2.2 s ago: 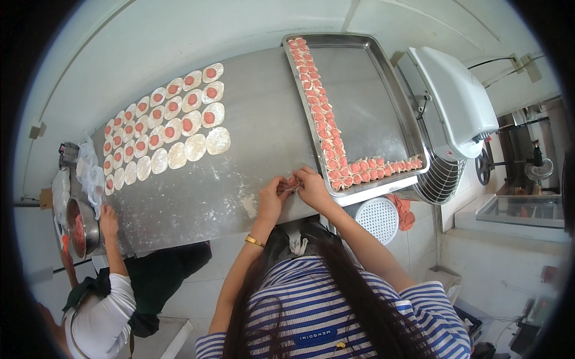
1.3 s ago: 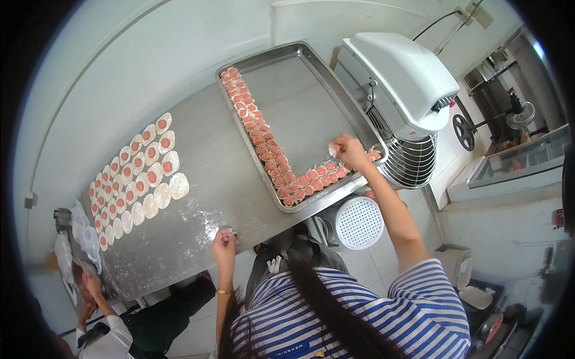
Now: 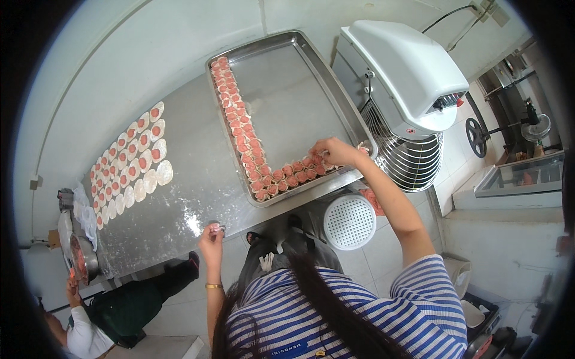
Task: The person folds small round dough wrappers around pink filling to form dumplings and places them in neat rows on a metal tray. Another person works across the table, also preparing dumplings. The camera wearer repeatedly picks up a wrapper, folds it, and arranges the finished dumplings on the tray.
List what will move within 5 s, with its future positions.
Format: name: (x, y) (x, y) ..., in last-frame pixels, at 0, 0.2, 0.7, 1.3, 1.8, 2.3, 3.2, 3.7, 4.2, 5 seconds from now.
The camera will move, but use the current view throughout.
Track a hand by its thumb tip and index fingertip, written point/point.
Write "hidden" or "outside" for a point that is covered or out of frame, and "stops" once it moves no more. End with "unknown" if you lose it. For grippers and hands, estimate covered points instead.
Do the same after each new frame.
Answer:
dumpling wrapper with pink filling: (156, 112) (156, 112) (156, 112) (161, 111) (196, 179) (203, 184) (204, 186) (202, 190) (214, 197) (215, 197)
left hand: (220, 232)/(217, 227) (221, 232)/(218, 226) (194, 236)/(192, 232) (168, 258)/(166, 255) (199, 199)/(194, 193) (206, 195)/(202, 194) (206, 190)/(205, 189) (207, 198)/(204, 193) (224, 203)/(217, 195) (226, 202)/(219, 195)
right hand: (327, 157)/(312, 153) (322, 158)/(309, 153) (233, 125)/(216, 120) (177, 119)/(173, 110) (226, 196)/(216, 183) (221, 177)/(218, 170) (216, 186)/(216, 178) (222, 188)/(218, 180) (228, 193)/(221, 190) (232, 195)/(225, 191)

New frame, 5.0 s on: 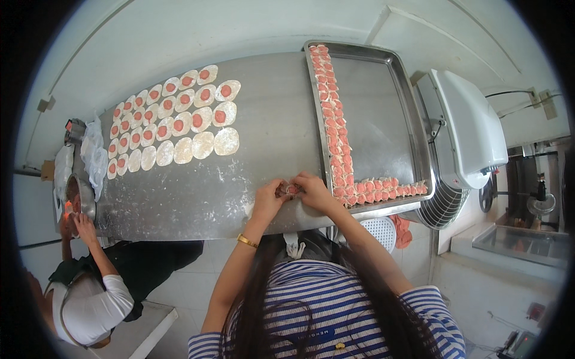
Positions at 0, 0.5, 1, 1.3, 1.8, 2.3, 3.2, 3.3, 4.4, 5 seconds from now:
dumpling wrapper with pink filling: (289, 189) (289, 194) (289, 192) (292, 191) (292, 188) (305, 182) (392, 178) (393, 178) hidden hidden
dumpling wrapper with pink filling: (207, 74) (207, 74) (207, 74) (207, 74) (207, 74) (207, 74) (207, 74) (207, 74) (207, 74) (234, 68)
left hand: (289, 195)/(284, 185) (291, 199)/(287, 191) (290, 198)/(287, 190) (291, 196)/(288, 188) (289, 193)/(286, 185) (265, 197)/(264, 187) (268, 214)/(268, 206) (269, 214)/(268, 206) (221, 207)/(220, 202) (198, 226)/(196, 224)
right hand: (299, 189)/(293, 183) (299, 194)/(292, 188) (301, 191)/(295, 185) (303, 193)/(297, 184) (301, 192)/(296, 182) (312, 188)/(306, 178) (394, 185)/(389, 176) (395, 185)/(389, 176) (320, 105)/(304, 95) (251, 81)/(250, 76)

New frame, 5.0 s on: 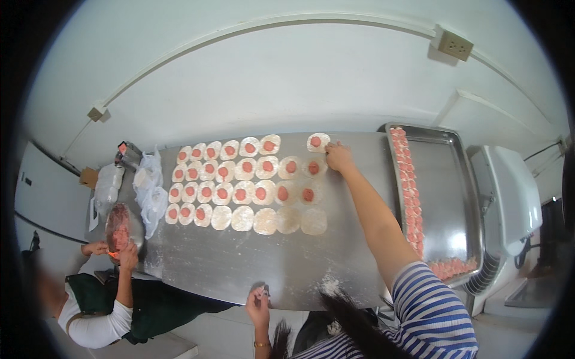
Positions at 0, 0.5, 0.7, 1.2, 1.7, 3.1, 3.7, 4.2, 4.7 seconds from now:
dumpling wrapper with pink filling: (317, 142) (362, 250) (366, 263) (361, 263) (360, 266) (366, 273) (370, 276) stops
left hand: (267, 294)/(265, 291) (343, 263)/(341, 256) (347, 265)/(344, 260) (344, 267)/(340, 257) (342, 268)/(340, 257) (354, 274)/(354, 271) (365, 277)/(363, 268) stops
right hand: (331, 157)/(329, 151) (373, 271)/(370, 255) (375, 274)/(375, 264) (366, 262)/(370, 257) (366, 261)/(366, 250) (369, 271)/(366, 261) (374, 272)/(370, 265) stops

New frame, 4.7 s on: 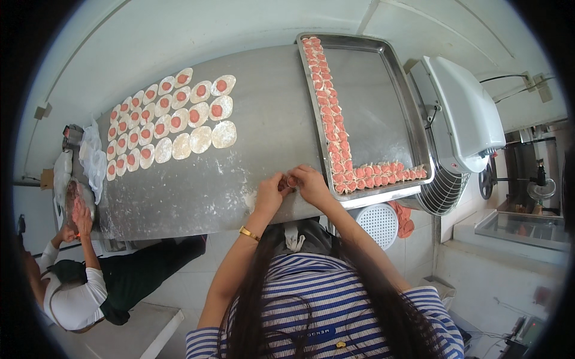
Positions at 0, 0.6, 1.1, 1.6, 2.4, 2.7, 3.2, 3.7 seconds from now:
dumpling wrapper with pink filling: (287, 182) (287, 182) (386, 144) (400, 163) (399, 165) (399, 164) (397, 161) (395, 162)
left hand: (289, 187)/(285, 181) (284, 187)/(281, 180) (257, 199)/(256, 193) (269, 202)/(268, 197) (264, 206)/(264, 201) (252, 200)/(253, 196) (252, 197)/(253, 192) (256, 200)/(257, 195)
right hand: (296, 180)/(292, 176) (295, 183)/(288, 178) (384, 151)/(384, 140) (404, 167)/(398, 159) (406, 167)/(398, 159) (408, 167)/(398, 157) (404, 162)/(395, 158) (401, 164)/(391, 160)

